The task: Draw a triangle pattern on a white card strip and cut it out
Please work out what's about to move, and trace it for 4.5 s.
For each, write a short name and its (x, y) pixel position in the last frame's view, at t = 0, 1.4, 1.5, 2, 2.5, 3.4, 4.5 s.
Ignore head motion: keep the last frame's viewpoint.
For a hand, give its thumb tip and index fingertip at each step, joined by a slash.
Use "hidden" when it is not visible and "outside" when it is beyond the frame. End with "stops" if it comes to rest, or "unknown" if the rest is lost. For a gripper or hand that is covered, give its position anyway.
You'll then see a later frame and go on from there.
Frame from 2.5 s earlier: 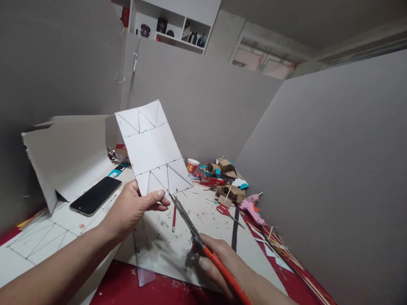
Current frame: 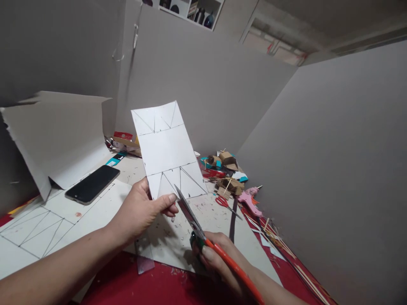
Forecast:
white card with triangle pattern and brown printed back: (168, 151) (167, 147) (169, 148) (172, 153) (174, 152) (176, 155) (176, 162)
left hand: (180, 195)/(173, 194) (179, 187)/(175, 190) (180, 189)/(176, 192) (182, 192)/(180, 196) (183, 192)/(181, 197) (188, 197)/(183, 205) (171, 180)/(167, 188)
right hand: (202, 247)/(210, 262) (203, 247)/(210, 261) (201, 247)/(209, 261) (201, 245)/(210, 259) (202, 246)/(212, 262) (203, 247)/(212, 261) (210, 256)/(207, 278)

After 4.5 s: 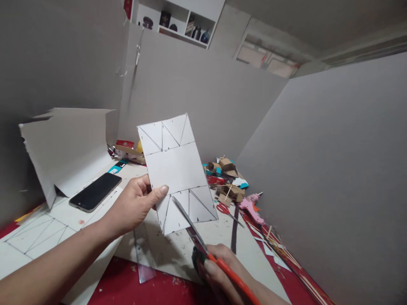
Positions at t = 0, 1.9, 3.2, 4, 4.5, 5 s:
white card with triangle pattern and brown printed back: (176, 170) (182, 175) (155, 159) (161, 168) (165, 170) (164, 170)
large scissors with orange and green handles: (202, 247) (202, 252) (196, 240) (198, 242) (199, 244) (200, 245)
left hand: (171, 188)/(168, 195) (174, 191)/(178, 191) (165, 183)/(161, 187) (175, 191)/(168, 188) (179, 193)/(172, 191) (180, 195)/(171, 195)
right hand: (209, 261)/(207, 286) (204, 266)/(218, 292) (204, 256)/(206, 270) (200, 257)/(204, 273) (199, 260)/(207, 273) (197, 259)/(208, 273)

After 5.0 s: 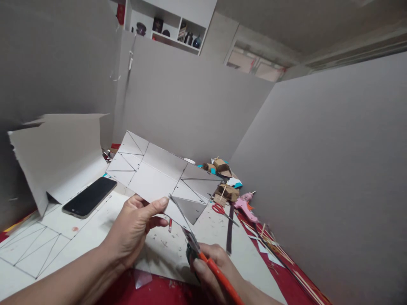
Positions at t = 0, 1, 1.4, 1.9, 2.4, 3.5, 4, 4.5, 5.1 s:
white card with triangle pattern and brown printed back: (158, 174) (141, 159) (162, 176) (163, 179) (164, 179) (164, 182) (159, 183) (163, 188) (167, 188)
large scissors with orange and green handles: (196, 247) (206, 242) (242, 224) (236, 216) (238, 221) (211, 262) (208, 263) (211, 265) (213, 272)
left hand: (174, 198)/(166, 198) (152, 175)/(143, 185) (173, 197)/(169, 199) (174, 200)/(174, 198) (174, 198)/(172, 197) (162, 190)/(163, 194) (160, 189)/(160, 197) (164, 196)/(166, 198) (166, 196)/(167, 199)
right hand: (192, 261)/(204, 274) (206, 264)/(202, 266) (209, 237)/(204, 230) (194, 220)/(188, 240) (190, 223)/(191, 247) (213, 289)/outside (208, 286)/outside (207, 289)/(233, 304) (224, 297)/outside

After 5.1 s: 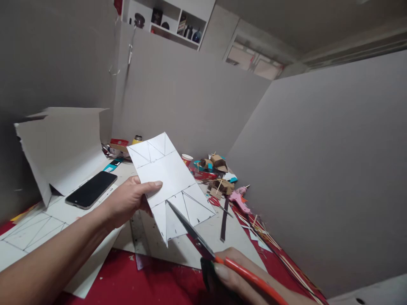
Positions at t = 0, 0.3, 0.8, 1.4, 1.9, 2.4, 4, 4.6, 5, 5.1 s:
white card with triangle pattern and brown printed back: (167, 179) (168, 179) (171, 179) (174, 188) (174, 196) (175, 204) (181, 213) (172, 193) (169, 187) (167, 180)
large scissors with orange and green handles: (208, 252) (211, 256) (214, 262) (219, 269) (220, 270) (221, 272) (220, 258) (215, 244) (215, 239) (212, 234)
left hand: (166, 185)/(167, 189) (167, 185)/(170, 188) (168, 188)/(171, 192) (168, 197)/(164, 209) (169, 206)/(168, 214) (171, 217)/(168, 222) (171, 223)/(154, 231) (168, 203)/(163, 209) (167, 196)/(159, 205) (168, 191)/(164, 199)
right hand: (217, 271)/outside (220, 272)/(237, 304) (227, 282)/outside (235, 287)/outside (234, 284)/outside (235, 289)/(265, 304) (221, 279)/(248, 282) (217, 276)/(240, 272) (215, 264)/(238, 265) (213, 259)/(236, 261)

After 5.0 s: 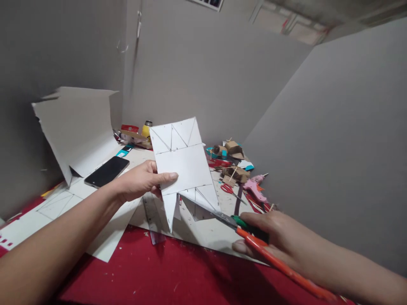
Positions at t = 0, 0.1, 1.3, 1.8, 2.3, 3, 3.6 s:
white card with triangle pattern and brown printed back: (184, 169) (181, 162) (193, 163) (191, 166) (189, 163) (185, 153) (185, 154)
large scissors with orange and green handles: (230, 222) (226, 218) hidden (231, 174) (217, 209) (235, 236) (231, 235)
left hand: (182, 178)/(173, 187) (183, 173)/(178, 182) (192, 182)/(188, 190) (190, 182)/(183, 195) (194, 179)/(190, 185) (187, 170)/(186, 181) (183, 168)/(184, 171)

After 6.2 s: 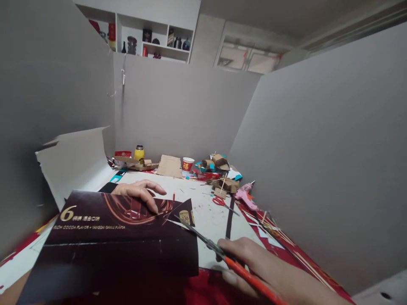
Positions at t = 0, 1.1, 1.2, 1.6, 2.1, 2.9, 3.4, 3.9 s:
white card with triangle pattern and brown printed back: (122, 235) (139, 254) (137, 253) (129, 253) (132, 255) (121, 254) (122, 249) (129, 246)
large scissors with orange and green handles: (215, 248) (209, 236) (210, 236) (210, 237) (210, 237) (209, 243) (206, 246) (205, 248)
left hand: (146, 215)/(155, 213) (164, 219)/(163, 219) (163, 220)/(161, 220) (160, 225)/(159, 222) (165, 226)/(157, 228) (161, 230)/(157, 227) (159, 231)/(158, 229) (153, 230)/(157, 229)
right hand: (218, 272)/(228, 276) (214, 246)/(224, 246) (214, 246)/(225, 246) (215, 246)/(224, 239) (214, 244)/(225, 241) (211, 250)/(224, 249) (209, 256)/(224, 253) (209, 259)/(222, 255)

